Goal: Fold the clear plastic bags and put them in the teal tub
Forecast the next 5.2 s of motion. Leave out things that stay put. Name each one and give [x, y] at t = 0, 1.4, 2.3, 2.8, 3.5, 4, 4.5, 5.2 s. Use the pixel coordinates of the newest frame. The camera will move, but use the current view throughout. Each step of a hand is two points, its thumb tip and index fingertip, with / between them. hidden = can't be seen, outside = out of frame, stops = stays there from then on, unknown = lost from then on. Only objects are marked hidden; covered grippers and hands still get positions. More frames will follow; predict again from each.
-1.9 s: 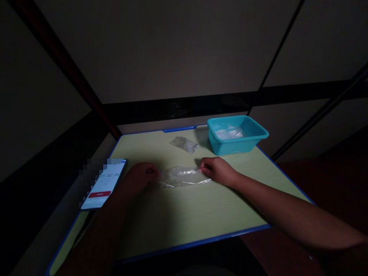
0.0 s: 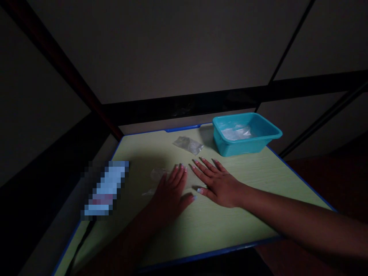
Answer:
clear plastic bag: [175, 179] [187, 180] [189, 179] [192, 181] [186, 179] [194, 182] [182, 184] [192, 185]
left hand: [192, 196]/[187, 172] [194, 190]/[188, 169] [194, 199]/[191, 173] [197, 199]/[193, 173] [196, 192]/[202, 170] [193, 185]/[195, 172] [170, 177]/[170, 167] [195, 191]/[191, 166]
right hand: [198, 190]/[192, 168] [197, 191]/[192, 168] [208, 173]/[210, 165] [210, 178]/[206, 166] [207, 175]/[199, 161] [198, 190]/[201, 191] [196, 187]/[191, 176] [197, 184]/[188, 180]

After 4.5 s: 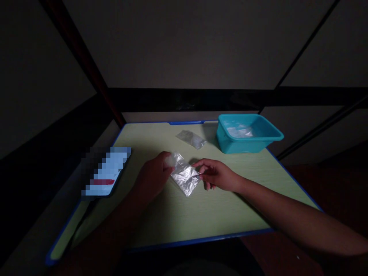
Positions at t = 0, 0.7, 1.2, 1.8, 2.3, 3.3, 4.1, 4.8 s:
clear plastic bag: [184, 175] [193, 177] [189, 174] [184, 177] [188, 180] [196, 173] [199, 172] [200, 171]
left hand: [172, 167]/[173, 158] [196, 183]/[194, 159] [193, 185]/[185, 165] [183, 186]/[172, 161] [180, 177]/[183, 164] [191, 175]/[189, 186] [199, 186]/[196, 162] [203, 206]/[206, 184]
right hand: [198, 178]/[193, 168] [198, 177]/[190, 172] [197, 178]/[190, 167] [198, 206]/[189, 176] [205, 206]/[195, 195] [210, 173]/[205, 163] [207, 162]/[204, 156] [206, 165]/[206, 156]

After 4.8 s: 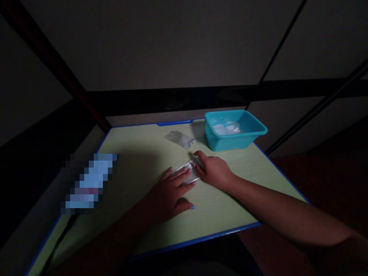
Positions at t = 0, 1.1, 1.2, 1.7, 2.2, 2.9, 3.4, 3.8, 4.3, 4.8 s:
clear plastic bag: [189, 172] [189, 172] [189, 172] [186, 173] [187, 178] [182, 183] [182, 178] [182, 179] [178, 179] [176, 179]
left hand: [192, 207]/[195, 184] [191, 198]/[192, 184] [190, 196]/[192, 184] [190, 196]/[193, 182] [189, 195]/[192, 185] [178, 177]/[180, 173] [168, 167]/[165, 173] [172, 171]/[169, 174] [169, 173]/[168, 174] [178, 179]/[178, 159]
right hand: [195, 165]/[195, 155] [197, 165]/[195, 156] [197, 165]/[195, 156] [189, 172]/[182, 163] [188, 200]/[180, 161] [180, 198]/[176, 167] [188, 192]/[181, 162] [189, 197]/[178, 165] [188, 206]/[173, 176] [187, 211]/[172, 183]

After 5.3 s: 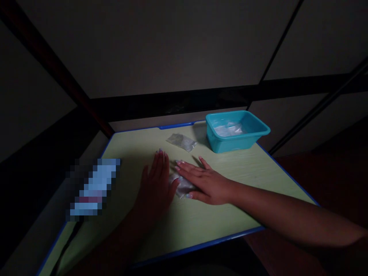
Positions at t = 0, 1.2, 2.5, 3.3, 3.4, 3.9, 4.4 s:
clear plastic bag: [182, 186] hidden [184, 187] [185, 192] [187, 194] [212, 136] [221, 123]
left hand: [178, 179]/[170, 156] [165, 174]/[163, 153] [176, 185]/[165, 157] [173, 184]/[168, 162] [174, 185]/[169, 162] [174, 178]/[166, 158] [173, 176]/[164, 157]
right hand: [188, 197]/[176, 170] [169, 206]/[161, 184] [178, 180]/[176, 174] [186, 186]/[189, 184] [188, 187]/[189, 186] [214, 126]/[215, 127] [219, 110]/[218, 110]

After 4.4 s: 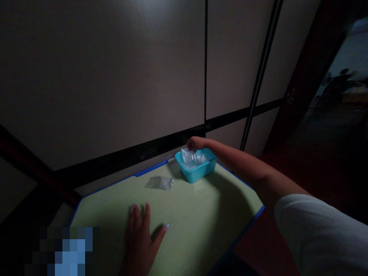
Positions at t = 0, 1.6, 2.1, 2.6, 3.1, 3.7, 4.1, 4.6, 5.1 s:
clear plastic bag: [160, 183] [160, 183] [160, 183] [160, 183] [160, 183] [160, 183] [156, 186] [166, 214] [165, 228]
left hand: [158, 224]/[146, 207] [156, 225]/[144, 207] [155, 225]/[144, 206] [157, 226]/[145, 207] [155, 218]/[150, 204] [144, 211]/[145, 207] [139, 209]/[144, 208] [157, 213]/[154, 227] [157, 215]/[163, 224]
right hand: [184, 148]/[184, 147] [192, 165]/[187, 162] [184, 166]/[183, 164] unknown

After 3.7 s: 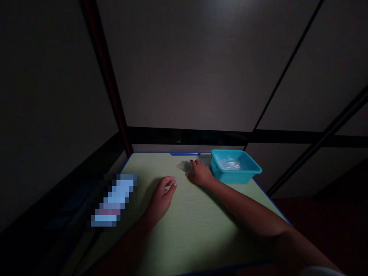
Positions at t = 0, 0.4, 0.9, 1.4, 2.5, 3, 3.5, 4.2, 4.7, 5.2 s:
clear plastic bag: [185, 166] [185, 169] [194, 195] [191, 205] [190, 227] [179, 218] [186, 220] [189, 212] [194, 216] [185, 219]
left hand: [176, 183]/[176, 180] [174, 179]/[175, 180] [187, 190]/[180, 199] [189, 191]/[187, 201] [187, 195]/[183, 204] [179, 184]/[179, 189] [185, 189]/[181, 202] [186, 188]/[179, 199] [195, 201]/[193, 201] [179, 184]/[173, 188]
right hand: [187, 175]/[190, 163] [188, 172]/[189, 170] [197, 192]/[200, 194] [206, 194]/[204, 197] [197, 202]/[196, 206] [200, 196]/[197, 200] [203, 194]/[204, 198] [205, 198]/[209, 199] [206, 204]/[206, 201] [202, 209]/[208, 207]

